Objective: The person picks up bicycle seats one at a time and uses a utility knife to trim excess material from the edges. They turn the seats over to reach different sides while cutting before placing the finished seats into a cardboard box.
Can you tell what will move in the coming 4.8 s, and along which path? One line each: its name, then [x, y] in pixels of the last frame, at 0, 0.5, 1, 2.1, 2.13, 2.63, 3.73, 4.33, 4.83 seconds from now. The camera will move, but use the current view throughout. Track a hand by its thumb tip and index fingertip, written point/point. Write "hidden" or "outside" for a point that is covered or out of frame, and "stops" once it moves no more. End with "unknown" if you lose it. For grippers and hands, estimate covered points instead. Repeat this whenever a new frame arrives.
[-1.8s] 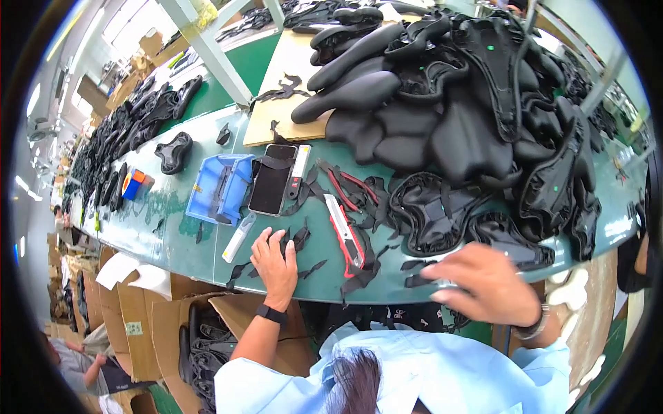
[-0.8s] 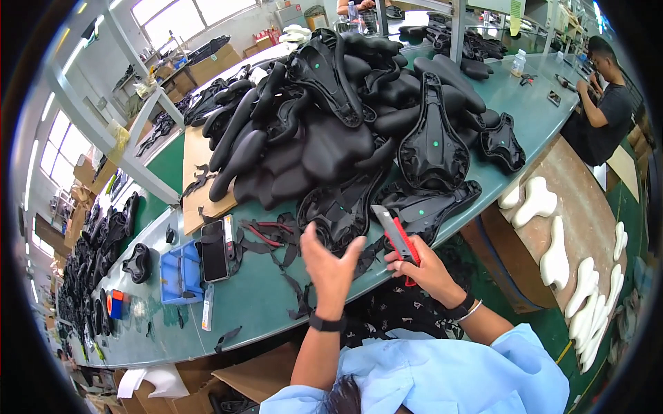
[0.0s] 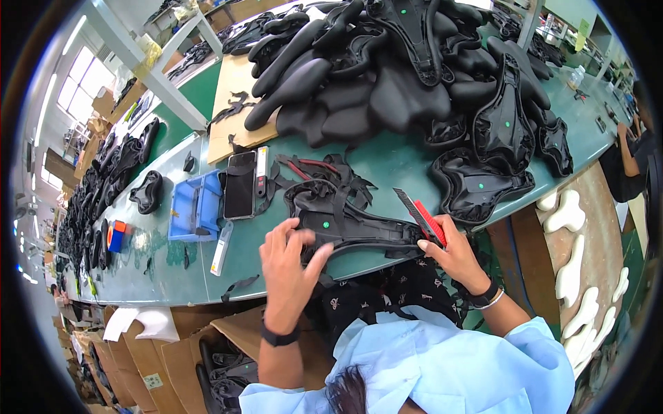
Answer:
red utility knife: [424, 219] [426, 220] [374, 208] [415, 240] [411, 241] [381, 253] [400, 246] [363, 269] [359, 252]
black bicycle seat with green sticker: [342, 223] [334, 227] [330, 221] [337, 229] [338, 229] [329, 223] [327, 258] [334, 253] [319, 243]
left hand: [335, 258]/[315, 237] [386, 251]/[378, 255] [346, 225]/[340, 228] [358, 279]/[358, 272] [352, 268]/[351, 260] [342, 246]/[340, 240] [350, 242]/[348, 240] [347, 221]/[347, 222] [285, 241]/[282, 241]
right hand: [420, 243]/[430, 226] [425, 243]/[433, 228] [401, 237]/[386, 202] [429, 272]/[432, 235] [424, 271]/[427, 236] [419, 273]/[382, 255] [413, 258]/[408, 227] [377, 286]/[378, 249] [398, 263]/[365, 243]

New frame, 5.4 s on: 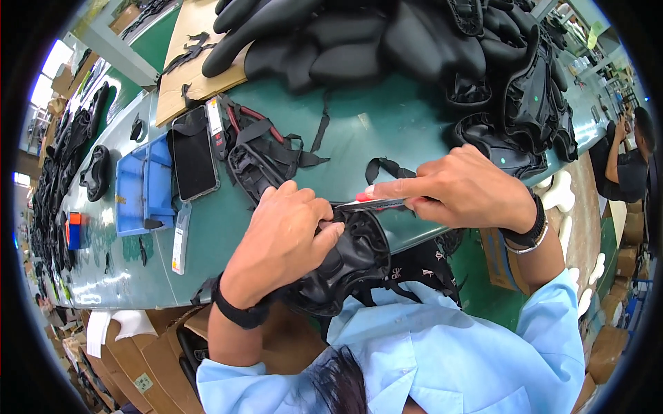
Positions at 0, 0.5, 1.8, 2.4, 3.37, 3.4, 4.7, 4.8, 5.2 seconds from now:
red utility knife: [378, 203] [409, 245] [415, 220] [415, 227] [397, 243] [400, 248] [355, 141] [356, 150] [401, 164]
black bicycle seat with green sticker: [311, 233] [317, 241] [294, 237] [294, 268] [312, 273] [314, 274] [373, 228] [375, 234] [374, 235]
left hand: [333, 225]/[320, 222] [308, 175]/[306, 190] [325, 219]/[307, 184] [314, 271]/[271, 235] [324, 269]/[281, 248] [324, 270]/[281, 249] [369, 199]/[348, 178] [365, 190]/[354, 178] [356, 179]/[346, 183]
right hand: [417, 204]/[371, 192] [436, 274]/[412, 235] [424, 243]/[419, 200] [431, 246]/[423, 216] [412, 275]/[407, 231] [413, 279]/[409, 235] [365, 178]/[357, 144] [371, 189]/[360, 149] [433, 187]/[404, 151]

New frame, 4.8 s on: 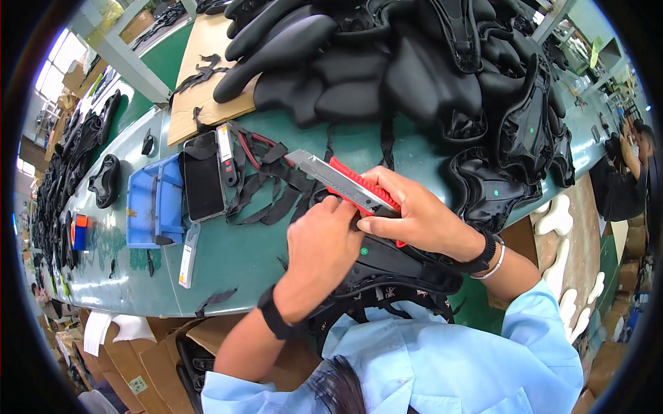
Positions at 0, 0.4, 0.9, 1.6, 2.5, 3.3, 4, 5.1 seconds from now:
red utility knife: [354, 187] [396, 199] [395, 208] [398, 230] [430, 218] [442, 245] [420, 260] [387, 300]
black bicycle seat with green sticker: [373, 259] [371, 262] [372, 261] [378, 243] [107, 121] stops
plain black bicycle seat: [280, 50] [280, 50] [280, 50] [280, 50] [277, 45] [350, 224] [337, 223] [364, 229]
left hand: [362, 222]/[352, 211] [354, 212]/[345, 215] [334, 201]/[331, 207] [347, 254]/[314, 219] [301, 49]/[323, 10] [333, 258]/[332, 238] [356, 251]/[354, 248] [384, 243]/[376, 240]
right hand: [367, 224]/[358, 186] [425, 220]/[399, 187] [425, 235]/[400, 200] [408, 248]/[410, 230] [422, 233]/[422, 219] [437, 264]/[443, 243] [447, 274]/[405, 264] [389, 304]/[394, 261]

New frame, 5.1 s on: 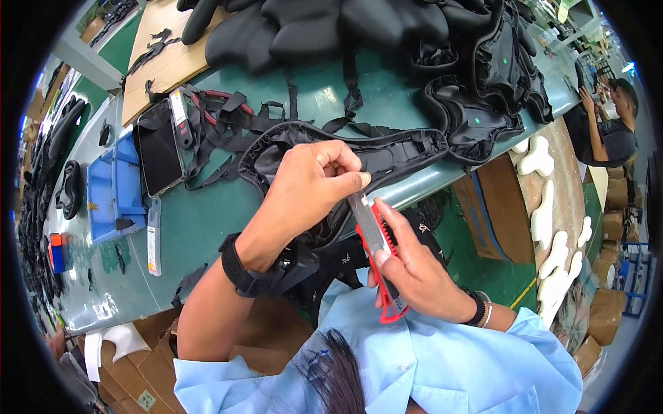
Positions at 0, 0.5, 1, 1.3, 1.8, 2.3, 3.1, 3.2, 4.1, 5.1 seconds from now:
red utility knife: [377, 248] [372, 218] [358, 155] [372, 167] [361, 172] [392, 196] [379, 220] [375, 203] [360, 232] [309, 113]
plain black bicycle seat: [337, 166] [314, 162] [314, 222] [304, 223] [294, 221] [281, 211] [292, 210] [298, 218] [289, 256] [310, 203]
left hand: [362, 181]/[352, 180] [289, 147]/[277, 141] [303, 254]/[297, 254] [267, 222]/[264, 219] [314, 205]/[300, 219] [250, 201]/[260, 216] [251, 160]/[233, 135] [289, 196]/[242, 153] [285, 272]/[257, 255] [343, 254]/[338, 261]
right hand: [380, 253]/[377, 203] [356, 257]/[365, 199] [351, 208]/[361, 129] [360, 213]/[366, 144] [391, 180]/[355, 148] [421, 211]/[366, 188] [395, 249]/[385, 189] [395, 229]/[378, 174] [386, 262]/[368, 213] [318, 149]/[305, 119]

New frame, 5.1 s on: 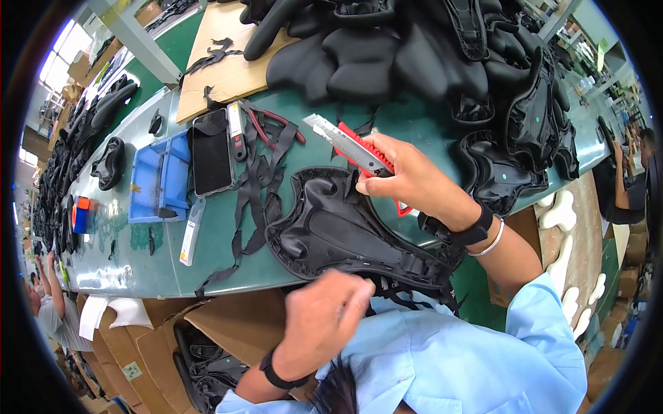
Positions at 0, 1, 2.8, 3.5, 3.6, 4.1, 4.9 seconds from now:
red utility knife: [357, 153] [389, 177] [419, 221] [457, 215] [465, 199] [440, 229] [378, 189]
plain black bicycle seat: [347, 233] [359, 235] [213, 204] [125, 154] stops
black bicycle seat with green sticker: [360, 60] [360, 60] [360, 60] [359, 60] [346, 55] [338, 214] [341, 202]
left hand: [366, 280]/[360, 286] [330, 186]/[321, 204] [227, 254]/[237, 236] [337, 81]/[354, 41] [316, 60]/[314, 18] [293, 179]/[284, 166] [347, 186]/[343, 186]
right hand: [360, 187]/[352, 157] [406, 198]/[368, 165] [399, 248]/[397, 223] [438, 227]/[444, 213] [446, 213]/[450, 197] [431, 250]/[434, 226] [400, 211]/[384, 169]

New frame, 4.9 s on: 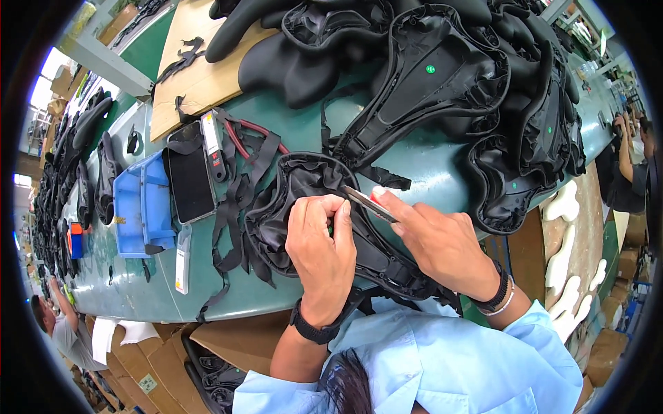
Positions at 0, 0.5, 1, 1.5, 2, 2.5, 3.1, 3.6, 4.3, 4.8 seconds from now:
red utility knife: [377, 208] [369, 207] [410, 268] [411, 255] [449, 222] [405, 253] [422, 277] [346, 256] [412, 228] [430, 272]
black bicycle seat with green sticker: [337, 223] [338, 224] [335, 226] [330, 231] [355, 298] [334, 291] [324, 285] [319, 284] [340, 272] [343, 274]
left hand: [342, 204]/[337, 205] [343, 222]/[333, 224] [332, 230]/[325, 230] [353, 309]/[351, 307] [304, 309]/[323, 269] [315, 270]/[293, 247] [306, 260]/[299, 237] [303, 270]/[285, 245] [364, 250]/[356, 252] [294, 230]/[297, 243]
right hand: [402, 230]/[383, 187] [404, 230]/[377, 190] [438, 293]/[414, 250] [401, 293]/[410, 236] [434, 245]/[438, 204] [403, 271]/[402, 239] [444, 293]/[402, 277] [372, 265]/[350, 224] [430, 242]/[404, 209] [449, 293]/[431, 255]

